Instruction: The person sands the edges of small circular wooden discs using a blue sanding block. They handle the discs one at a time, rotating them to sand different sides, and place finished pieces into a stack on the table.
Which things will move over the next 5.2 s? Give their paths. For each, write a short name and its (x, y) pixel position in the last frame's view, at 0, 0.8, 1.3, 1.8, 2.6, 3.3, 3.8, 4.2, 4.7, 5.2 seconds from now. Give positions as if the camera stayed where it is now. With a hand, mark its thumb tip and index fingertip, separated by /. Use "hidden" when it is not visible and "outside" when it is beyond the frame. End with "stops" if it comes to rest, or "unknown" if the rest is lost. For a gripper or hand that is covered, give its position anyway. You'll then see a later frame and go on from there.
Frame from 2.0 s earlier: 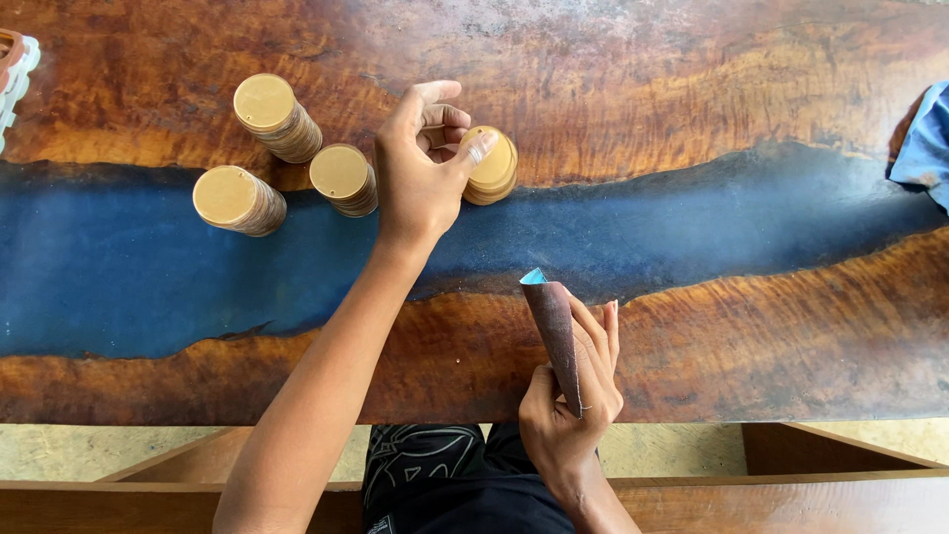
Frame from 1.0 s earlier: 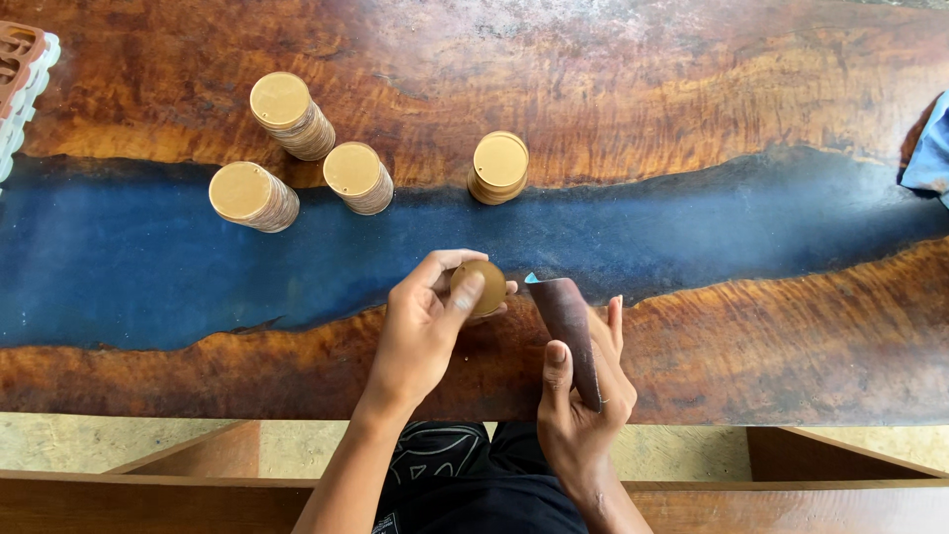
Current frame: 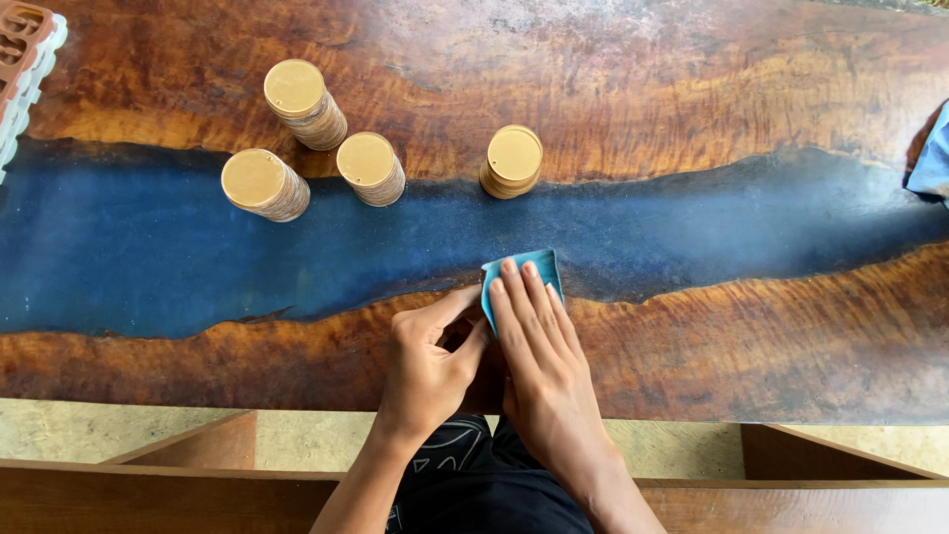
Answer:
folded blue and brown sandpaper: (523, 294) (491, 304) (501, 302) (512, 300) (517, 299) (527, 297) (515, 296) (526, 296) stops
left hand: (495, 312)/(505, 280) (475, 314)/(463, 345) (477, 311)/(472, 343) (482, 316)/(488, 333) (490, 310)/(500, 317) (495, 317)/(498, 307) (492, 314)/(495, 313) (499, 315)/(499, 310) (497, 312)/(495, 315) (501, 313)/(493, 318)
right hand: (527, 341)/(493, 286) (511, 372)/(463, 305) (500, 356)/(474, 305) (509, 354)/(485, 303) (511, 342)/(489, 297) (532, 353)/(501, 302) (516, 350)/(494, 302) (530, 347)/(500, 297) (532, 341)/(511, 291) (537, 338)/(520, 279)

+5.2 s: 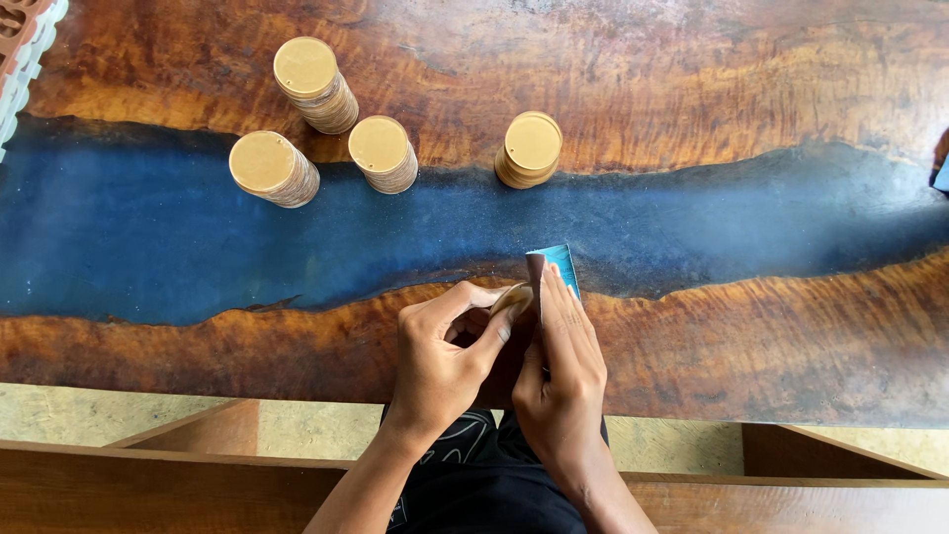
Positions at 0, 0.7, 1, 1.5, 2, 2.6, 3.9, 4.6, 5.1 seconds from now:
folded blue and brown sandpaper: (550, 288) (527, 298) (548, 290) (541, 290) (539, 287) (546, 282) (517, 302) (545, 286) (549, 284)
left hand: (519, 308)/(510, 313) (503, 309)/(488, 334) (514, 308)/(509, 312) (512, 305)/(512, 310) (514, 305)/(511, 310) (512, 308)/(508, 315) (503, 315)/(482, 332) (513, 310)/(481, 332) (512, 307)/(487, 292)
right hand: (553, 333)/(539, 272) (538, 364)/(502, 310) (537, 332)/(525, 286) (534, 344)/(517, 295) (525, 337)/(518, 288) (542, 332)/(525, 281) (533, 365)/(490, 320) (538, 336)/(525, 287) (551, 344)/(537, 281)

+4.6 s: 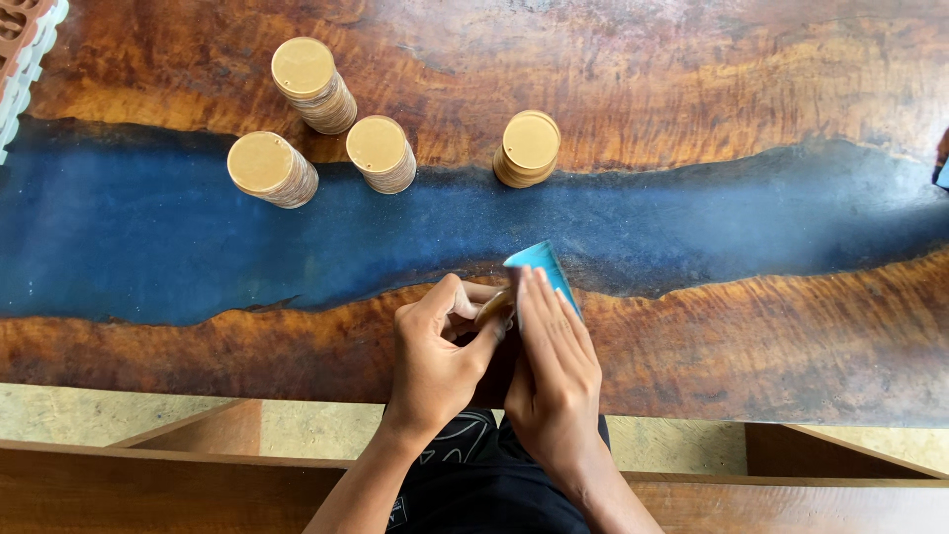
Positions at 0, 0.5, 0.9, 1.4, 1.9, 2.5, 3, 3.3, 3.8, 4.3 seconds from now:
small gold round disc: (495, 306) (493, 296) (501, 292) (501, 294) (498, 295) (501, 292) (491, 286) (510, 307) stops
folded blue and brown sandpaper: (541, 285) (546, 283) (554, 283) (551, 283) (546, 285) (546, 279) (536, 298) (558, 316) (559, 306) (554, 294)
left hand: (510, 309)/(477, 332) (508, 307)/(483, 291) (502, 301)/(509, 281) (503, 300)/(514, 285) (503, 300)/(514, 294) (507, 295)/(514, 285) (497, 295)/(500, 277) (520, 313)/(514, 300) (526, 321)/(524, 300) (519, 313)/(514, 300)
right hand: (535, 335)/(521, 286) (548, 343)/(534, 280) (557, 336)/(546, 278) (554, 343)/(541, 281) (547, 342)/(538, 279) (529, 327)/(534, 277) (529, 331)/(539, 270) (548, 330)/(551, 279) (542, 331)/(545, 279) (537, 319)/(554, 258)

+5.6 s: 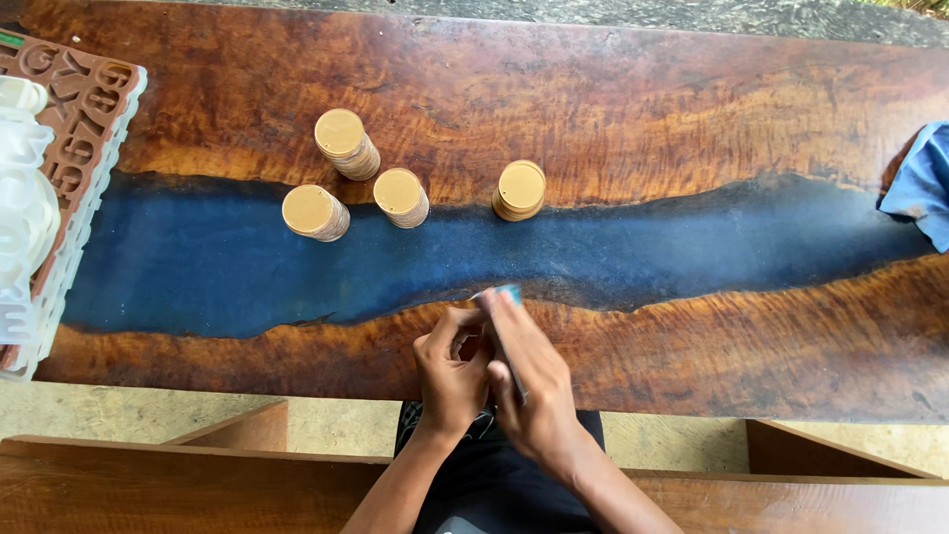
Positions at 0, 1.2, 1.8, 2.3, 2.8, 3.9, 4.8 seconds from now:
folded blue and brown sandpaper: (503, 328) (514, 325) (516, 325) (510, 318) (518, 316) stops
left hand: (501, 329)/(495, 321) (491, 316)/(493, 303) (485, 314)/(485, 293) (488, 320)/(491, 310) (494, 319)/(499, 309) (491, 320)/(484, 316) (503, 312)/(487, 316)
right hand: (498, 370)/(495, 302) (503, 358)/(501, 310) (509, 352)/(510, 303) (496, 353)/(492, 313) (509, 338)/(506, 295) (503, 354)/(502, 314) (510, 341)/(510, 299)

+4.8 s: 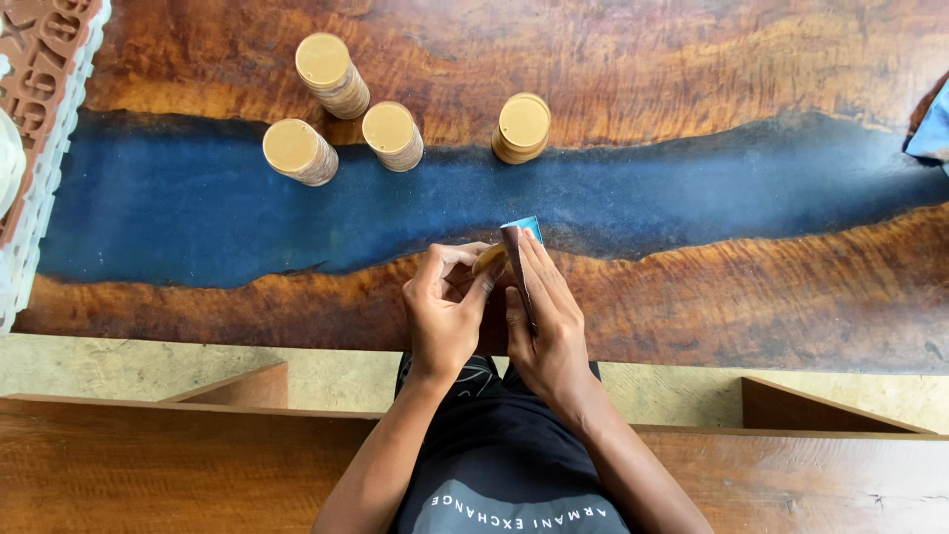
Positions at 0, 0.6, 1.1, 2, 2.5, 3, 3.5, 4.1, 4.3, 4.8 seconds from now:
folded blue and brown sandpaper: (520, 264) (521, 257) (528, 252) (525, 239) (518, 239) (510, 239) (498, 236) (528, 242) (493, 262) (498, 240)
left hand: (502, 257)/(485, 261) (491, 256)/(501, 236) (494, 268)/(497, 246) (490, 264)/(482, 250) (497, 270)/(474, 289) (491, 266)/(471, 284) (491, 261)/(467, 275) (485, 252)/(481, 232) (492, 255)/(487, 249) (491, 261)/(492, 256)
right hand: (510, 286)/(509, 241) (504, 286)/(506, 240) (522, 282)/(525, 225) (524, 271)/(519, 216) (519, 284)/(510, 221) (509, 281)/(506, 217) (490, 279)/(490, 221) (523, 267)/(524, 209) (480, 307)/(473, 260) (493, 285)/(482, 235)

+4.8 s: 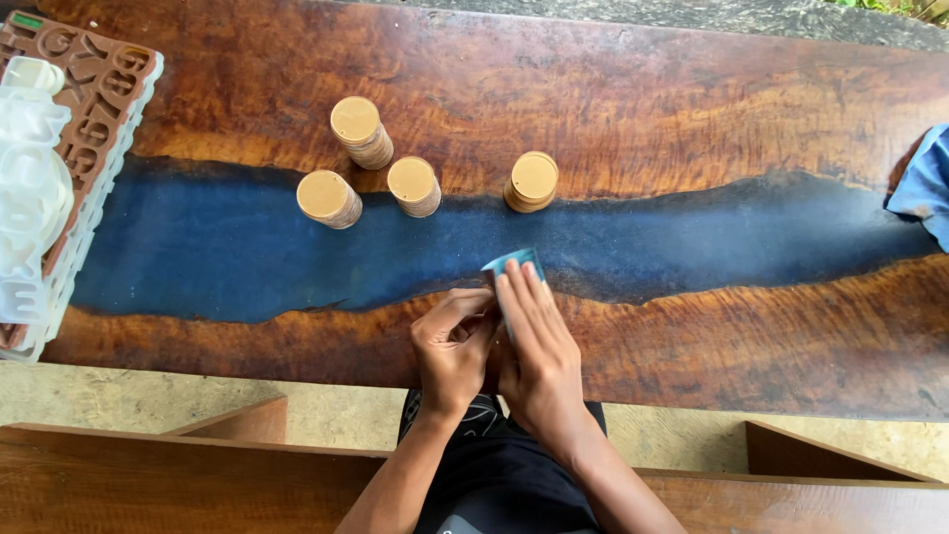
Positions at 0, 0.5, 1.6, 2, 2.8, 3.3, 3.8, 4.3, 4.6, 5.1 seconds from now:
small gold round disc: (493, 299) (495, 304) (507, 299) (488, 290) hidden hidden (492, 334) (494, 325) (495, 342) (468, 317)
folded blue and brown sandpaper: (512, 283) (523, 278) (532, 279) (514, 291) (482, 308) (494, 312) (519, 311) (596, 307) (612, 306) (628, 306)
left hand: (504, 301)/(506, 298) (507, 301)/(506, 302) (508, 304)/(493, 308) (486, 297)/(486, 293) (432, 268)/(519, 269) (427, 263)/(521, 265) (444, 270)/(531, 276) (509, 325)/(513, 271) (501, 312)/(519, 293) (468, 325)/(490, 286)
right hand: (506, 324)/(498, 278) (520, 310)/(513, 268) (530, 302)/(528, 252) (516, 336)/(509, 294) (461, 365)/(464, 309) (475, 360)/(473, 314) (497, 356)/(494, 310) (579, 345)/(579, 303) (597, 338)/(599, 299) (621, 331)/(625, 288)

